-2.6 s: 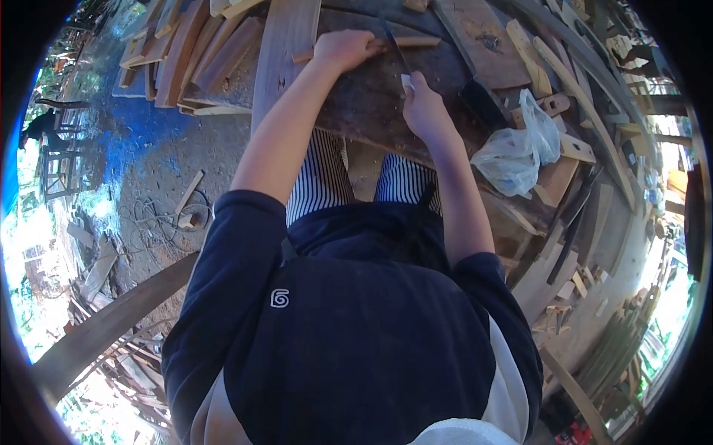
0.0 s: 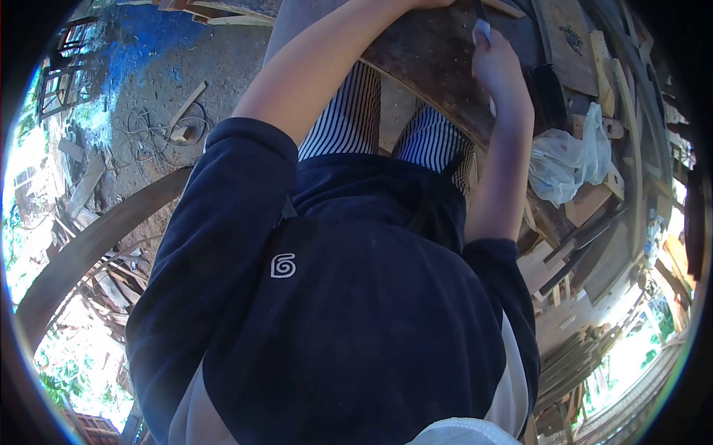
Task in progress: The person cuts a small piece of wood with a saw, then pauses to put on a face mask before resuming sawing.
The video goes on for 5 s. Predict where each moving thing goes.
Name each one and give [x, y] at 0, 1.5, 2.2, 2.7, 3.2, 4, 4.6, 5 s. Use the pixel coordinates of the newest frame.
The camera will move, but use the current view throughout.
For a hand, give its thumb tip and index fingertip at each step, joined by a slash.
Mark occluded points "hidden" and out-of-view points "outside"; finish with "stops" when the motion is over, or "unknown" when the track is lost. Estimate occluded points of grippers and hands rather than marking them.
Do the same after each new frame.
thin wooden strip: [490, 3] outside outside stops
small hand saw with white wrapped handle: [482, 24] [484, 47] [484, 52] [483, 56] [478, 24] [480, 54] [480, 55] [479, 23]
right hand: [477, 26]/[478, 29] [481, 57]/[479, 60] [482, 66]/[479, 68] [480, 73]/[480, 78] [477, 40]/[476, 48] [476, 71]/[476, 77] [478, 72]/[477, 78] [479, 41]/[478, 50]

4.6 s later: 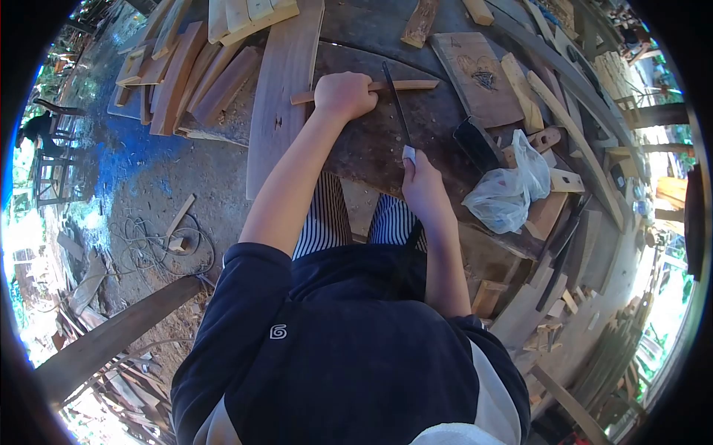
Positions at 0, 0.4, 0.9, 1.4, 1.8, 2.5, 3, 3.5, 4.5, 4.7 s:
thin wooden strip: [372, 87] [372, 87] [371, 86] [370, 81] [375, 90] [380, 97] [389, 104] [374, 90] stops
small hand saw with white wrapped handle: [407, 140] [399, 112] [400, 109] [413, 144] [410, 142] [399, 110] [420, 153] [395, 101] [402, 113] [400, 112]
left hand: [370, 94]/[363, 93] [370, 95]/[363, 92] [371, 95]/[363, 92] [370, 90]/[361, 88] [372, 98]/[364, 95] [386, 96]/[369, 98] [394, 100]/[377, 107] [381, 88]/[363, 95] stops
right hand: [407, 156]/[410, 160] [402, 129]/[405, 135] [403, 126]/[406, 130] [415, 165]/[418, 167] [412, 159]/[415, 161] [401, 124]/[404, 124] [422, 170]/[425, 172] [398, 120]/[403, 121] [405, 134]/[408, 132] [405, 136]/[407, 132]

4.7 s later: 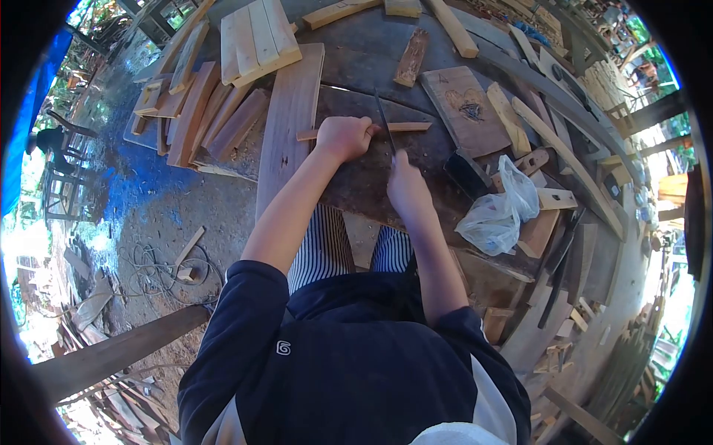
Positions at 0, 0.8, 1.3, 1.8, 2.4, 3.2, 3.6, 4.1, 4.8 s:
thin wooden strip: [372, 128] [372, 130] [371, 127] [373, 128] [385, 149] [383, 141] [417, 194] [419, 253] [373, 153]
small hand saw with white wrapped handle: [393, 149] [399, 164] [404, 177] [403, 189] [400, 153] [407, 174] [510, 231] [518, 273] [455, 208]
left hand: [375, 128]/[362, 131] [376, 128]/[363, 133] [375, 126]/[362, 132] [376, 125]/[363, 132] [387, 148]/[373, 148] [387, 144]/[373, 145] [413, 197]/[396, 194] [416, 261]/[403, 249] [373, 157]/[362, 156]
right hand: [398, 171]/[400, 167] [400, 179]/[403, 177] [404, 187]/[407, 186] [403, 201]/[406, 197] [399, 168]/[403, 167] [404, 189]/[402, 195] [475, 211]/[477, 208] [509, 273]/[499, 247] [440, 220]/[440, 216]

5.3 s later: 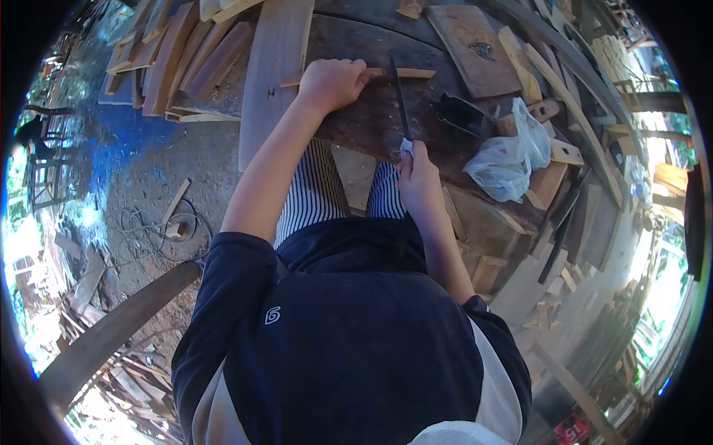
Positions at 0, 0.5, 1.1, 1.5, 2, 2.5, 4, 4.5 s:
small hand saw with white wrapped handle: [405, 133] [397, 131] [397, 113] [402, 138] [400, 126] [397, 114] [394, 90] [400, 96]
right hand: [404, 154]/[407, 152] [397, 152]/[399, 149] [396, 132]/[400, 129] [401, 155]/[403, 148] [401, 142]/[404, 137] [400, 130]/[403, 130] [397, 104]/[401, 107] [403, 109]/[406, 108]

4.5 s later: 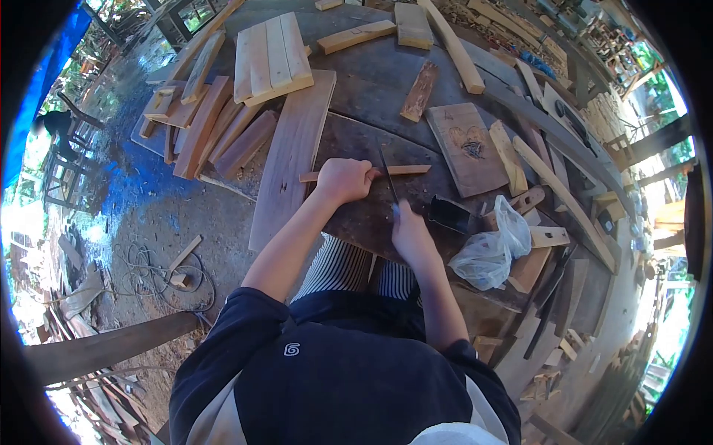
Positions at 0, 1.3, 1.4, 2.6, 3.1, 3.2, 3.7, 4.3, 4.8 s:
small hand saw with white wrapped handle: [396, 200] [393, 198] [402, 218] [401, 207] [406, 212] [394, 190] [400, 213] [403, 206] [402, 219]
right hand: [397, 212]/[400, 211] [396, 213]/[398, 212] [401, 229]/[404, 226] [403, 219]/[405, 215] [407, 223]/[409, 222] [397, 203]/[399, 202] [402, 224]/[404, 223] [405, 219]/[407, 217] [401, 229]/[404, 229]

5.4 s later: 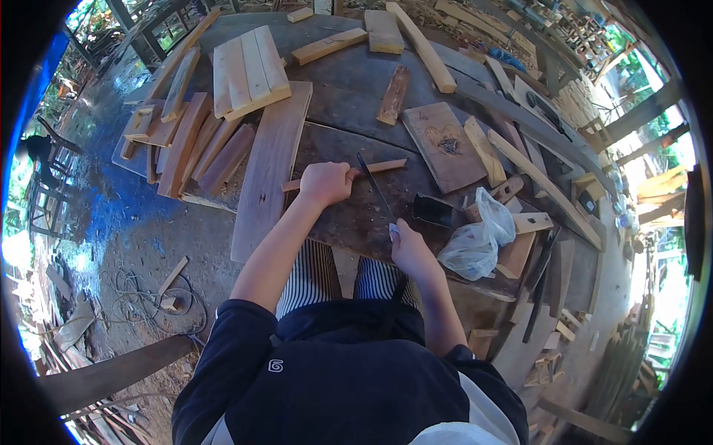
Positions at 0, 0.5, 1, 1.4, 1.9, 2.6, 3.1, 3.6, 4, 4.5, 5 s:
small hand saw with white wrapped handle: [391, 219] [388, 220] [384, 212] [375, 195] [380, 206] [373, 193] [384, 215] [371, 197] [389, 231] [388, 226] [381, 214]
right hand: [394, 229]/[395, 229] [388, 229]/[390, 230] [386, 225]/[388, 226] [379, 206]/[382, 208] [382, 217]/[384, 216] [377, 207]/[379, 208] [387, 228]/[389, 228] [374, 209]/[377, 209] [389, 239]/[391, 240] [389, 235]/[390, 232] [383, 224]/[384, 223]

